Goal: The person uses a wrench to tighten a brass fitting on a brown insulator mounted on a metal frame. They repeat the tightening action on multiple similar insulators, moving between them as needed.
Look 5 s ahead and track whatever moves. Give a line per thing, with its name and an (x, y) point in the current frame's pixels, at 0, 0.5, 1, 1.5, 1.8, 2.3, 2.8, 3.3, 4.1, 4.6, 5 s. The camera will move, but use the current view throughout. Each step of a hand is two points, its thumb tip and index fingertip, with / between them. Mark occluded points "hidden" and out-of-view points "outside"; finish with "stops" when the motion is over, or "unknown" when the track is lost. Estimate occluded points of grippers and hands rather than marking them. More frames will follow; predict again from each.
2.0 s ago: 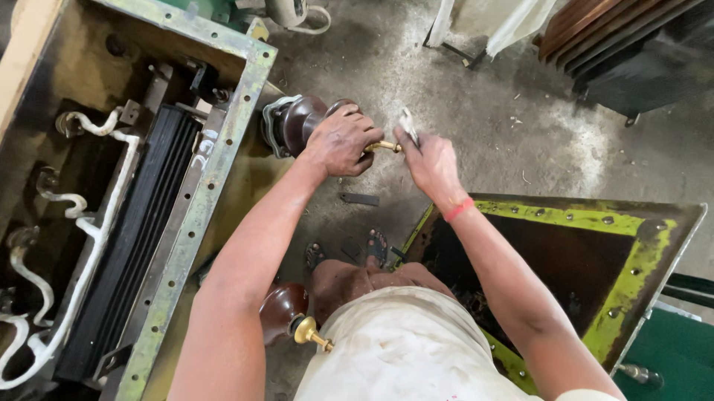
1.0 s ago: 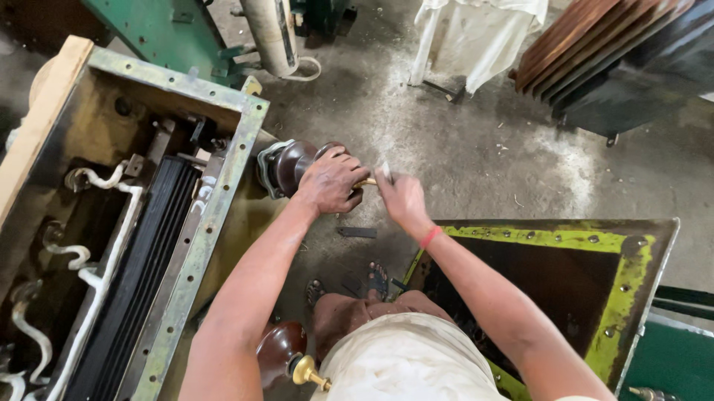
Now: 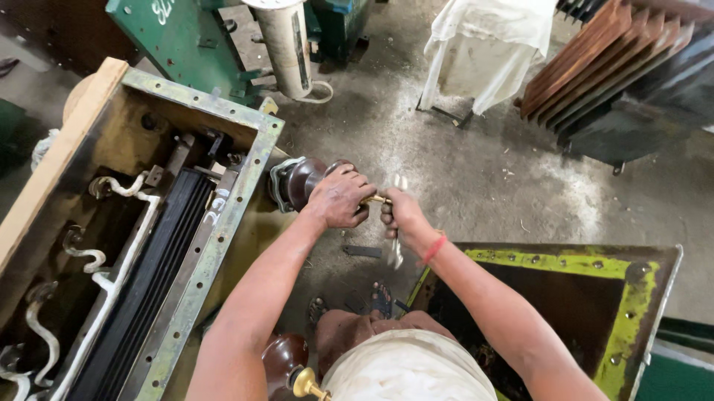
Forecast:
silver double open-ended wrench: (397, 222) (398, 215) (398, 214) (396, 225) (408, 213) (394, 201) (416, 203) (402, 223) (402, 199) (405, 202) (396, 210)
brass nut on threaded stud: (385, 200) (361, 208) (375, 201) (373, 203) (369, 205) (371, 192) (382, 194) (391, 193) (380, 185) stops
left hand: (366, 214)/(368, 195) (352, 221)/(355, 204) (360, 218)/(361, 201) (357, 218)/(360, 201) (354, 219)/(358, 202) (368, 201)/(361, 190) (376, 201)/(370, 190) (379, 199)/(375, 188) (376, 194)/(369, 183) stops
right hand: (382, 191)/(391, 205) (376, 213)/(375, 200) (385, 210)/(390, 202) (373, 199)/(384, 216) (381, 217)/(383, 205) (372, 190)/(384, 193) (393, 202)/(392, 192) (387, 195)/(392, 201) (382, 191)/(392, 181) (380, 191)/(395, 194) (375, 179)/(386, 188)

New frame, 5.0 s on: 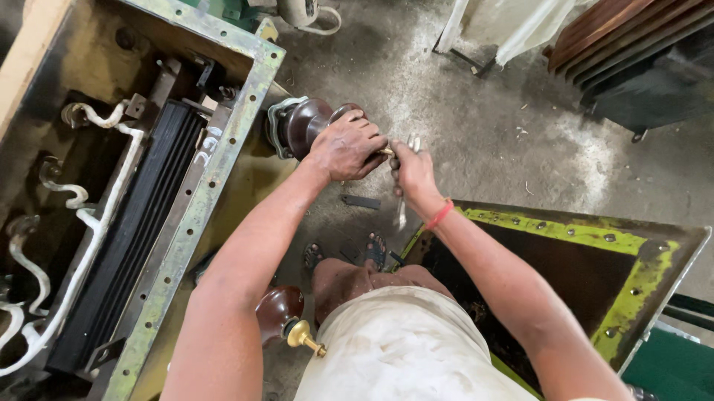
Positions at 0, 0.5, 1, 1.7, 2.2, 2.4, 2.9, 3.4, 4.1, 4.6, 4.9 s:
silver double open-ended wrench: (406, 183) (407, 182) (407, 180) (406, 179) (412, 175) (413, 174) (415, 170) (410, 169) (415, 174) (410, 169) (405, 169)
left hand: (385, 160)/(378, 144) (383, 160)/(375, 145) (377, 161)/(367, 149) (376, 163)/(367, 149) (375, 161)/(367, 149) (375, 161)/(367, 147) (376, 160)/(368, 147) (374, 162)/(368, 148) (373, 160)/(365, 147) (373, 163)/(365, 148) (367, 165)/(363, 148)
right hand: (386, 143)/(397, 154) (399, 139)/(398, 155) (393, 143)/(390, 161) (391, 141)/(391, 161) (376, 152)/(388, 143) (384, 144)/(388, 167) (389, 143)/(396, 163) (379, 156)/(390, 146) (385, 142)/(393, 159) (380, 150)/(396, 151) (378, 151)/(389, 147)

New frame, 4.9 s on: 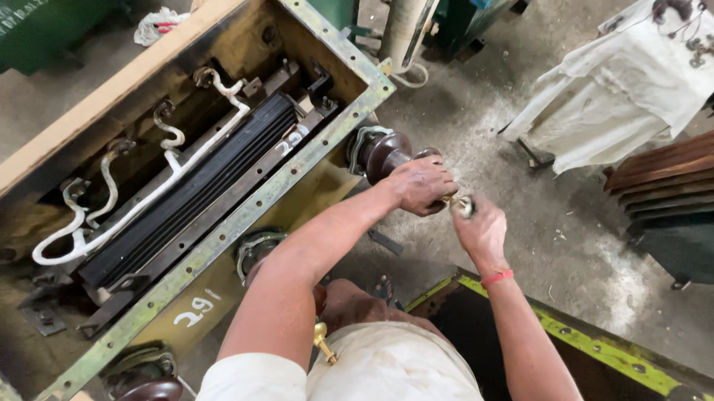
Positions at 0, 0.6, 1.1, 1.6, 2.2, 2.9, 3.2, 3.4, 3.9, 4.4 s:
silver double open-ended wrench: (475, 224) (478, 226) (476, 224) (468, 231) (479, 220) (508, 238) (476, 241) (513, 221) (520, 184) (447, 236)
left hand: (441, 208)/(445, 193) (440, 209)/(443, 193) (442, 210)/(446, 195) (441, 207)/(449, 191) (440, 209)/(450, 188) (447, 209)/(453, 193) (461, 203)/(471, 183) (466, 196)/(480, 179) (469, 195)/(482, 182) (466, 204)/(483, 189)
right hand: (457, 200)/(467, 200) (458, 202)/(457, 213) (454, 200)/(465, 197) (458, 194)/(453, 211) (455, 196)/(468, 200) (507, 183)/(492, 206) (475, 221)/(468, 231) (501, 204)/(497, 211) (499, 192)/(514, 192) (463, 223)/(447, 234)

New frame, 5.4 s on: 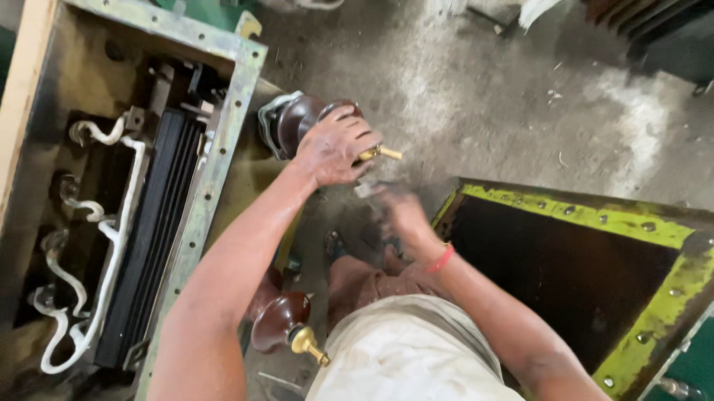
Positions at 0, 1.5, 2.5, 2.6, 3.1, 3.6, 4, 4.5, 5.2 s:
silver double open-ended wrench: (385, 214) (410, 118) (409, 132) (408, 154) (419, 172) (370, 207) (419, 167) (360, 206) (402, 157)
brass nut on threaded stud: (378, 150) (372, 154) (370, 156) stops
left hand: (369, 163)/(376, 142) (365, 170)/(364, 147) (360, 169)/(363, 149) (359, 169)/(364, 148) (360, 167)/(365, 147) (356, 169)/(366, 149) (359, 173)/(364, 153) stops
right hand: (378, 190)/(377, 191) (399, 142)/(394, 138) (390, 150)/(385, 148) (383, 153)/(376, 152) (400, 161)/(403, 159) (376, 172)/(368, 181) (394, 161)/(399, 159) (367, 173)/(363, 182) (384, 161)/(380, 162)

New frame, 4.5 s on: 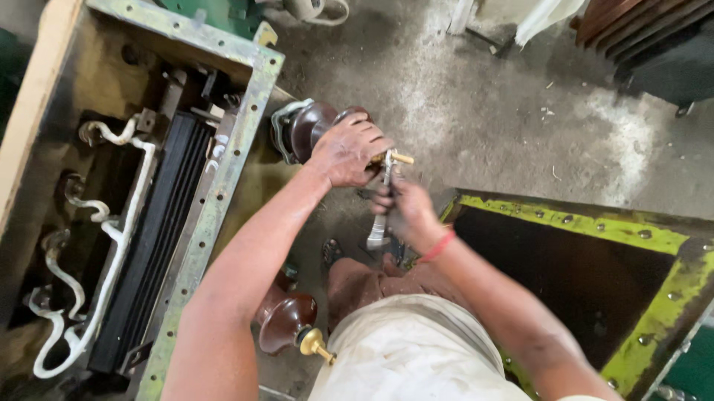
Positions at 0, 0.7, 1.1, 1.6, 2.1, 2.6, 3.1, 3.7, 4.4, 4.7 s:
silver double open-ended wrench: (383, 200) (424, 156) (424, 204) (419, 168) (421, 172) (412, 169) (421, 169) stops
brass nut on threaded stud: (390, 156) (390, 155) (388, 154) (376, 161) stops
left hand: (378, 171)/(385, 151) (380, 168)/(384, 150) (378, 169)/(383, 145) (365, 174)/(378, 145) (370, 171)/(374, 145) (372, 170)/(371, 148) (372, 172)/(372, 151) (374, 174)/(374, 149) (371, 173)/(376, 140) (367, 172)/(374, 147)
right hand: (391, 170)/(386, 179) (406, 159)/(402, 160) (386, 192)/(399, 181) (386, 172)/(395, 149) (383, 165)/(393, 152) (381, 163)/(395, 158) (388, 166)/(397, 155) (390, 167)/(396, 157) (388, 168)/(390, 158) (391, 163)/(396, 159)

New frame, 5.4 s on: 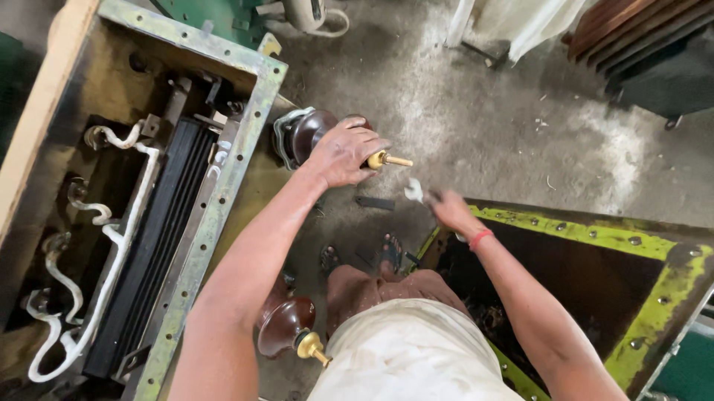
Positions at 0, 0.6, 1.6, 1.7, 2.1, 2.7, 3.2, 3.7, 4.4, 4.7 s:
silver double open-ended wrench: (438, 212) (423, 131) (421, 132) (418, 141) (391, 222) (365, 199) (420, 138) (375, 219) (373, 197) (431, 192)
right hand: (419, 193)/(422, 195) (411, 147)/(413, 141) (408, 150)/(415, 146) (396, 150)/(399, 149) (389, 198)/(382, 202) (382, 172)/(370, 175) (405, 150)/(410, 148) (381, 193)/(370, 197) (383, 166)/(373, 169) (415, 174)/(413, 182)

